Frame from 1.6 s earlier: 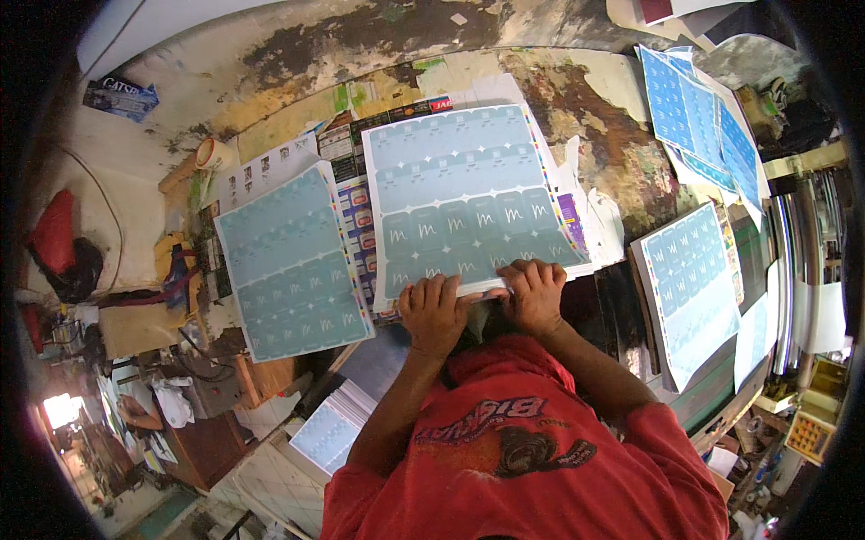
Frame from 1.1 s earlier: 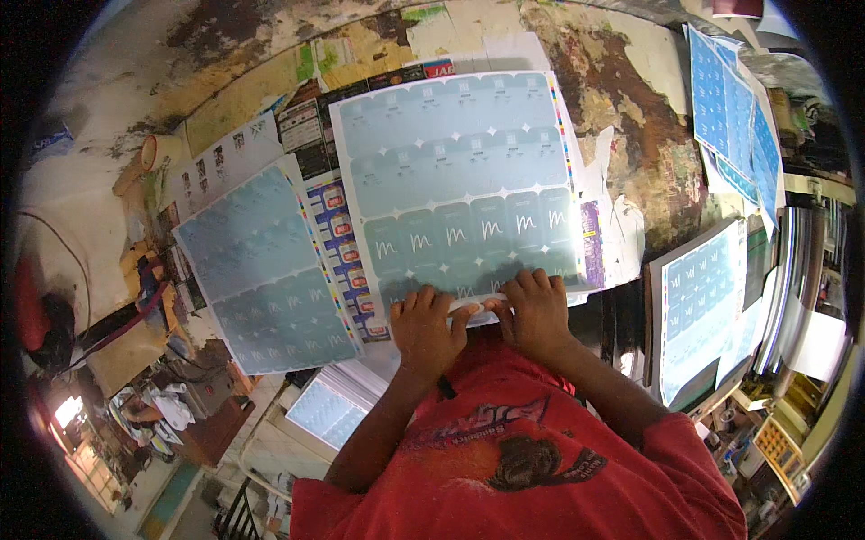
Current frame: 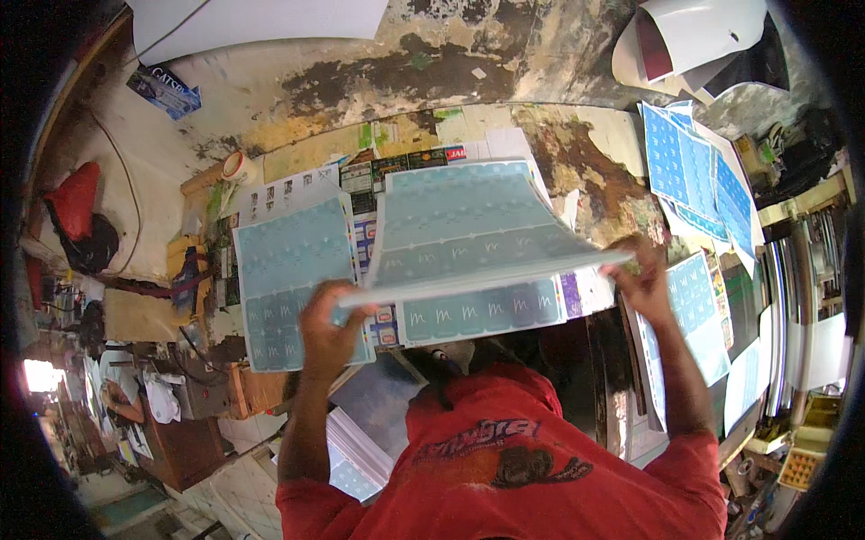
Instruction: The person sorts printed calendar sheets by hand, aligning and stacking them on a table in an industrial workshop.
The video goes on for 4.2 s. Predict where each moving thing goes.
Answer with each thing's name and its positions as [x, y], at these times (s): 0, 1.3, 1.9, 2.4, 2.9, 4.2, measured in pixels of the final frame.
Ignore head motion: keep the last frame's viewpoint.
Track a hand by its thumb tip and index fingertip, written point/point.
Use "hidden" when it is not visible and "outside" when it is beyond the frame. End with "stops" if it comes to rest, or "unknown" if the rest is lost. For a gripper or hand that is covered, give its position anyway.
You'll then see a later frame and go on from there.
batch of blue printed sheets: [473, 240] [469, 254] [471, 264] [471, 258] [456, 215] [454, 212]
left hand: [369, 310]/[355, 293] [434, 256]/[420, 204] [405, 210]/[375, 189] [460, 356]/[461, 339] [459, 261]/[433, 259] [456, 257]/[427, 273]
right hand: [605, 271]/[613, 252] [504, 233]/[490, 183] [518, 191]/[527, 170] [514, 351]/[510, 327] [498, 254]/[517, 244] [486, 250]/[515, 248]

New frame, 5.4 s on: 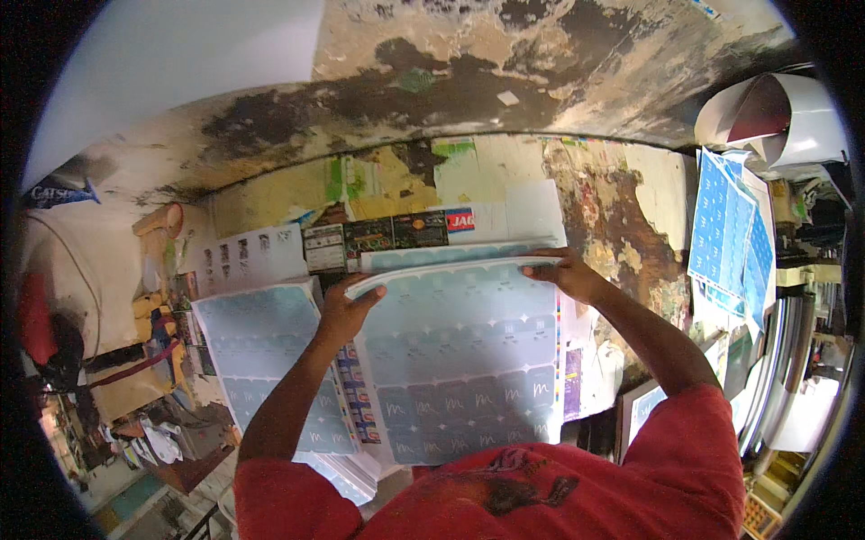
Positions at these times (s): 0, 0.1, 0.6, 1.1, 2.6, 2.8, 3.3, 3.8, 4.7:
batch of blue printed sheets: [462, 358] [464, 357] [463, 360] [411, 359] [262, 374] stops
batch of blue printed sheets: hidden hidden hidden hidden [469, 364] [472, 367] [460, 369] [463, 369] [473, 395]
left hand: [384, 289]/[371, 278] [387, 295]/[376, 280] [385, 300]/[369, 282] [320, 404]/[305, 395] [406, 423]/[396, 416] [410, 427]/[397, 417] [405, 420]/[396, 411] [401, 427]/[383, 416] [458, 436]/[450, 425]
right hand: [526, 273]/[521, 260] [523, 280]/[517, 262] [528, 287]/[524, 255] [497, 355]/[506, 356] [550, 409]/[568, 390] [553, 411]/[566, 398] [574, 413]/[572, 407] [560, 411]/[560, 411] [483, 430]/[494, 418]

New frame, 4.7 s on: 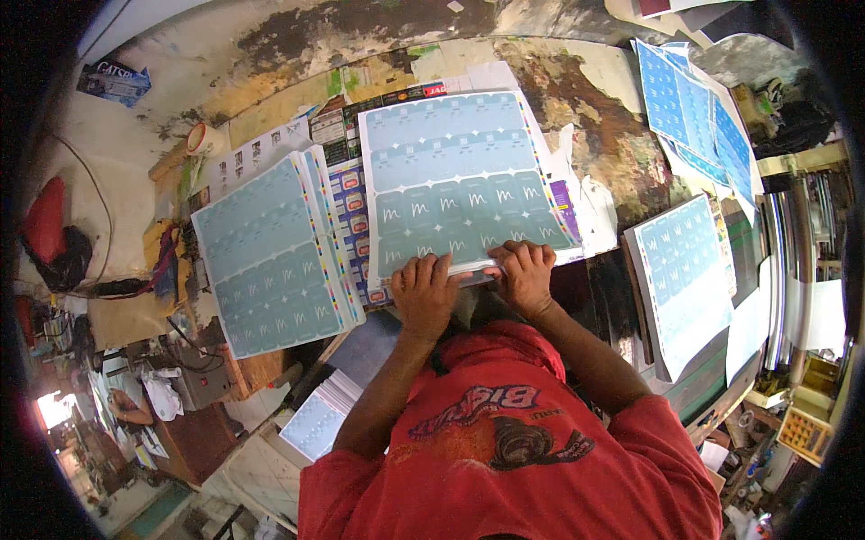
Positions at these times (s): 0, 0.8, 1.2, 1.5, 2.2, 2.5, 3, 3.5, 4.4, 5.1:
batch of blue printed sheets: [462, 189] [453, 182] [461, 203] [453, 199] [454, 199] [454, 194] [450, 180] [453, 206] [457, 194] [429, 146]
left hand: [461, 274]/[450, 257] [459, 267]/[443, 265] [423, 317]/[410, 301] [383, 298]/[368, 288] [368, 155]/[374, 160] [389, 153]/[380, 149] [425, 206]/[404, 152] [389, 155]/[366, 136] [470, 297]/[466, 290] [446, 164]/[430, 176]
right hand: [487, 268]/[495, 250] [485, 261]/[494, 255] [552, 289]/[563, 264] [586, 249]/[590, 230] [510, 118]/[500, 128] [499, 134]/[492, 124] [487, 181]/[473, 128] [508, 138]/[508, 114] [527, 289]/[517, 273] [485, 150]/[503, 154]

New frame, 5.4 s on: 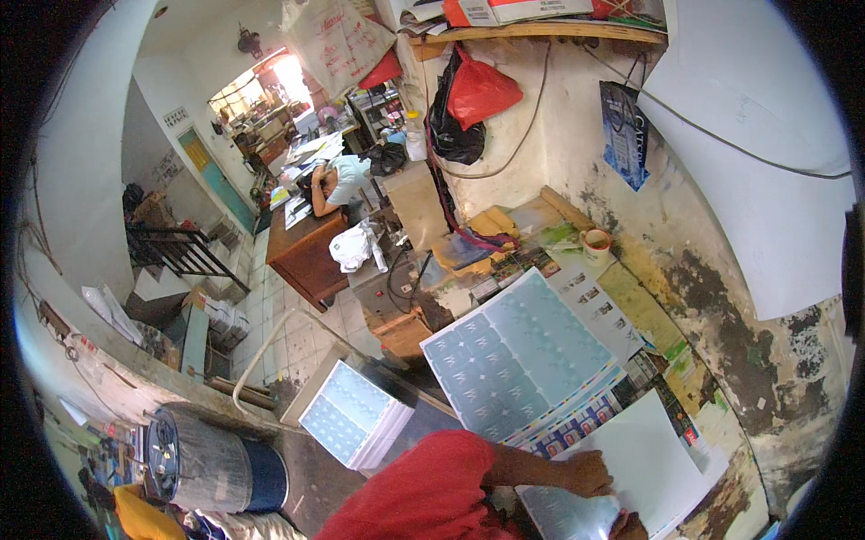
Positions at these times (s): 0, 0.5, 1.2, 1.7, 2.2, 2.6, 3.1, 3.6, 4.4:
batch of blue printed sheets: [642, 466] [613, 486] [610, 476] [641, 481] [575, 497] [567, 500] [568, 476] [531, 356] [504, 340]
batch of blue printed sheets: [568, 516] [568, 516] [568, 516] [568, 516] [568, 516] [568, 516] [568, 516] [568, 516] [604, 503]
left hand: [607, 494]/[594, 483] [555, 522]/[547, 512] [552, 488]/[554, 471] [660, 408]/[657, 394] [630, 429]/[632, 412] [605, 437]/[634, 416] [564, 425]/[554, 402] [526, 333]/[529, 308] [503, 475]/[507, 468]
right hand: [625, 510]/[624, 525] outside outside outside/[713, 539] [670, 489]/[670, 484] [647, 504]/[677, 484] [621, 522]/[616, 525] [607, 457]/[618, 453] outside

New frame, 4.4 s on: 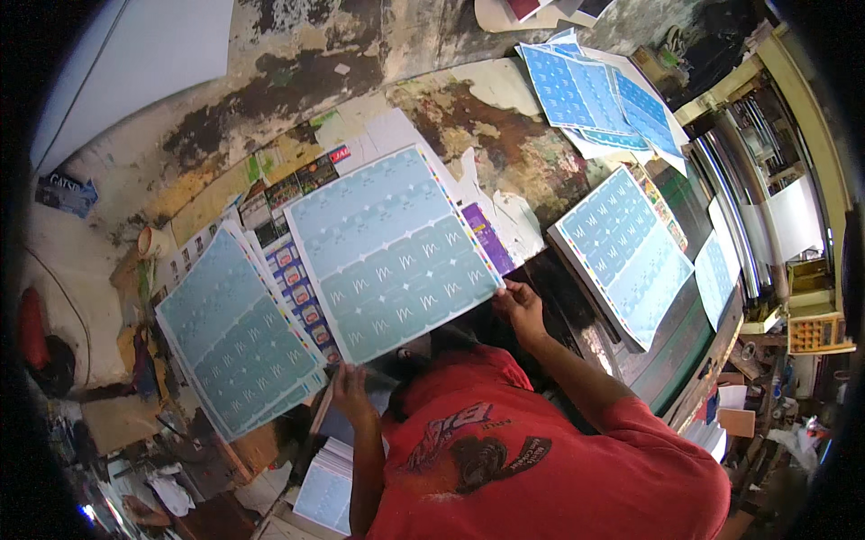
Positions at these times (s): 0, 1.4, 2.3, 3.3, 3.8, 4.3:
batch of blue printed sheets: [392, 254] [377, 235] [374, 196] [383, 219] [394, 241] [392, 246]
left hand: [350, 367]/[347, 360] [404, 305]/[390, 311] [223, 234]/[219, 236] [361, 248]/[337, 205] [341, 242]/[314, 208] [416, 348]/[406, 324]
right hand: [501, 288]/[503, 287] [428, 295]/[435, 290] [531, 101]/[532, 98] [403, 202]/[389, 168] [424, 196]/[403, 160] [462, 327]/[451, 301]

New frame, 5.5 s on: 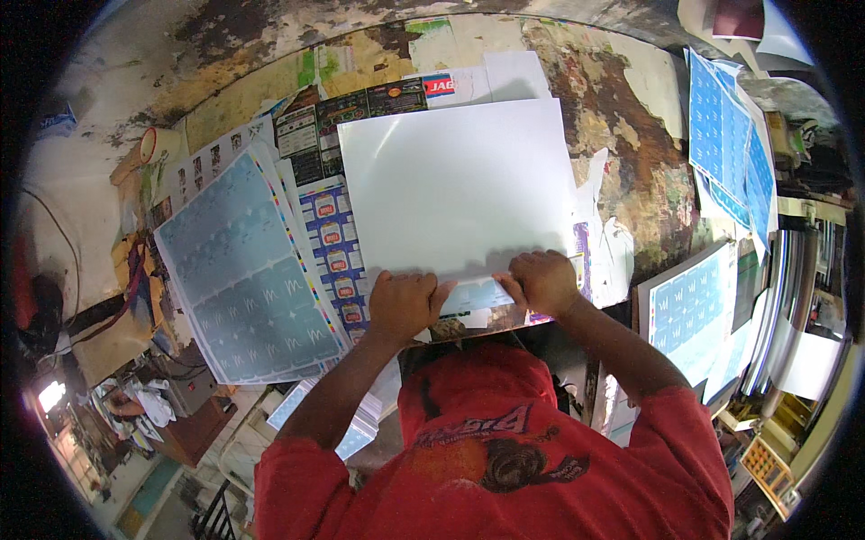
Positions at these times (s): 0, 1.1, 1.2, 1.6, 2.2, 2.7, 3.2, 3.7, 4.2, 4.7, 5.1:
batch of blue printed sheets: [459, 200] [462, 238] [464, 236] [464, 225] [464, 229] [392, 214] [250, 270] [252, 273] [199, 265] [237, 273] [235, 279]
stack of blue printed sheets: hidden hidden hidden hidden hidden hidden [247, 276] [245, 281] [161, 257] [204, 258] [211, 264]
left hand: [450, 284]/[425, 292] [391, 141]/[366, 156] [360, 142]/[360, 161] [387, 157]/[369, 147] [384, 183]/[368, 142] [298, 303]/[286, 292] [236, 368]/[245, 372] [232, 352]/[238, 352] [192, 395]/[170, 399] [219, 395]/[199, 381] [246, 380]/[223, 376]
right hand: [500, 277]/[521, 276] [510, 127]/[531, 130] [535, 125]/[539, 132] [523, 130]/[518, 128] [525, 164]/[513, 110] [449, 80]/[460, 74] [227, 149]/[229, 125] [198, 210]/[203, 187] [209, 108]/[214, 73] [294, 136]/[289, 102] [254, 196]/[244, 153]

